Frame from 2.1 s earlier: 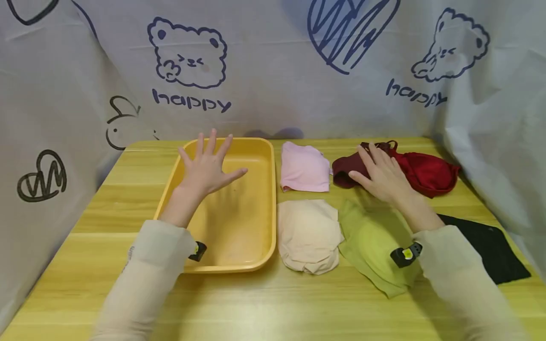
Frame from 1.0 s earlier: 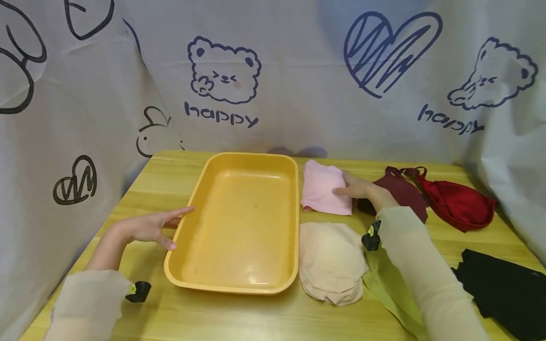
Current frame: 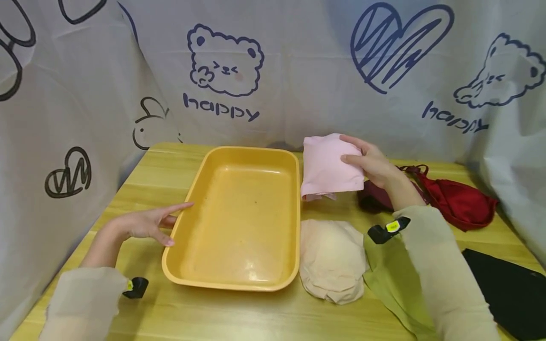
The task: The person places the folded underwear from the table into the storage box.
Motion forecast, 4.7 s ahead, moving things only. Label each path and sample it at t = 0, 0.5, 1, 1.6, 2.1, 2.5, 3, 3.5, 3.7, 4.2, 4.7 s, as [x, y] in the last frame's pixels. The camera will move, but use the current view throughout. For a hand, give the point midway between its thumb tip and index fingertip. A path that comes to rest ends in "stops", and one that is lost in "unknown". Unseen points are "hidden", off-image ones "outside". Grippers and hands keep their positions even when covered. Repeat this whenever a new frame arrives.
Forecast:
pink folded bra: [332, 166] [314, 162] [282, 171] [265, 179] [259, 184] [255, 188] [250, 190] stops
right hand: [333, 148] [318, 142] [287, 153] [269, 162] [262, 168] [260, 173] [261, 176] [264, 174] [269, 173] [297, 171] [317, 170]

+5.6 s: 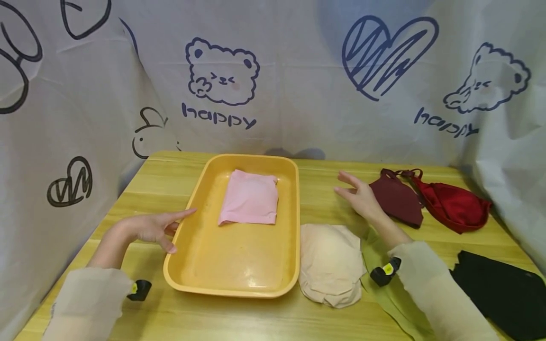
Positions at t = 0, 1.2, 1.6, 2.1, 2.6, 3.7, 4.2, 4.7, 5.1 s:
maroon folded bra: [395, 198] [395, 198] [395, 198] [395, 198] [388, 197] [385, 195] [384, 192] [384, 187] [382, 182]
right hand: [331, 179] [371, 175] [384, 175] [396, 180] [393, 187] [393, 187] [388, 182] [388, 176] [390, 170]

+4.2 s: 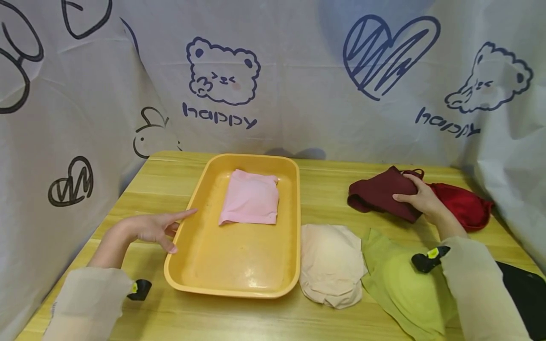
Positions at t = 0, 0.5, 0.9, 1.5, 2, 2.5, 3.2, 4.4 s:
maroon folded bra: [385, 192] [385, 187] [382, 181] [372, 173] [358, 169] [348, 163] [332, 160] [286, 161]
right hand: [389, 182] [389, 176] [391, 170] [381, 160] [370, 155] [361, 149] [344, 144] [299, 137]

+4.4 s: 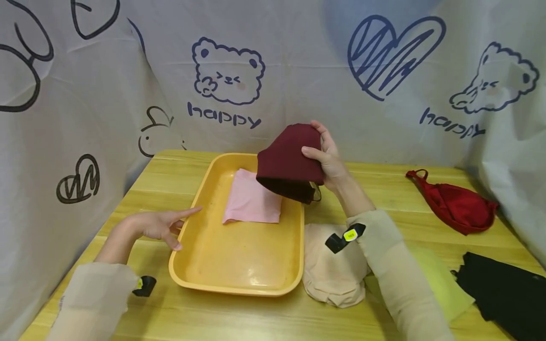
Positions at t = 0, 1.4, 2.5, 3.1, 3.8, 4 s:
maroon folded bra: [290, 160] [265, 179] [256, 186] [255, 189] [264, 187] [262, 188]
right hand: [303, 137] [274, 153] [266, 170] [263, 177] [276, 174] [276, 176]

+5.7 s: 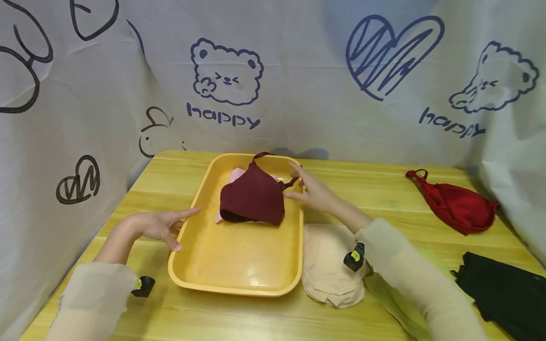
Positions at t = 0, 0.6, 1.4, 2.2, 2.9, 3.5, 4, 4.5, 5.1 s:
bright red folded bra: [461, 207] [461, 207] [461, 207] [461, 207] [461, 207] [459, 208] [456, 207] [445, 212] [442, 212]
right hand: [284, 178] [318, 179] [363, 181] [403, 189] [432, 192] [463, 198] [457, 194] [442, 200] [444, 204]

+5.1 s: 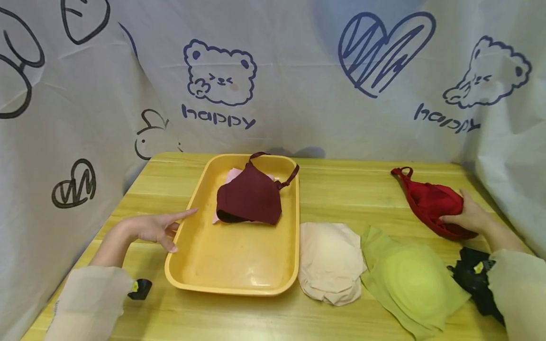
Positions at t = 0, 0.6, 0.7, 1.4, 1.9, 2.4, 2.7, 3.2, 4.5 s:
bright red folded bra: [438, 208] [429, 201] [427, 203] [417, 204] [416, 204] [400, 191] [384, 189] [364, 186] [289, 181]
right hand: [440, 200] [432, 188] [427, 187] [419, 188] [411, 188] [392, 174] [377, 171] [357, 171] [288, 166]

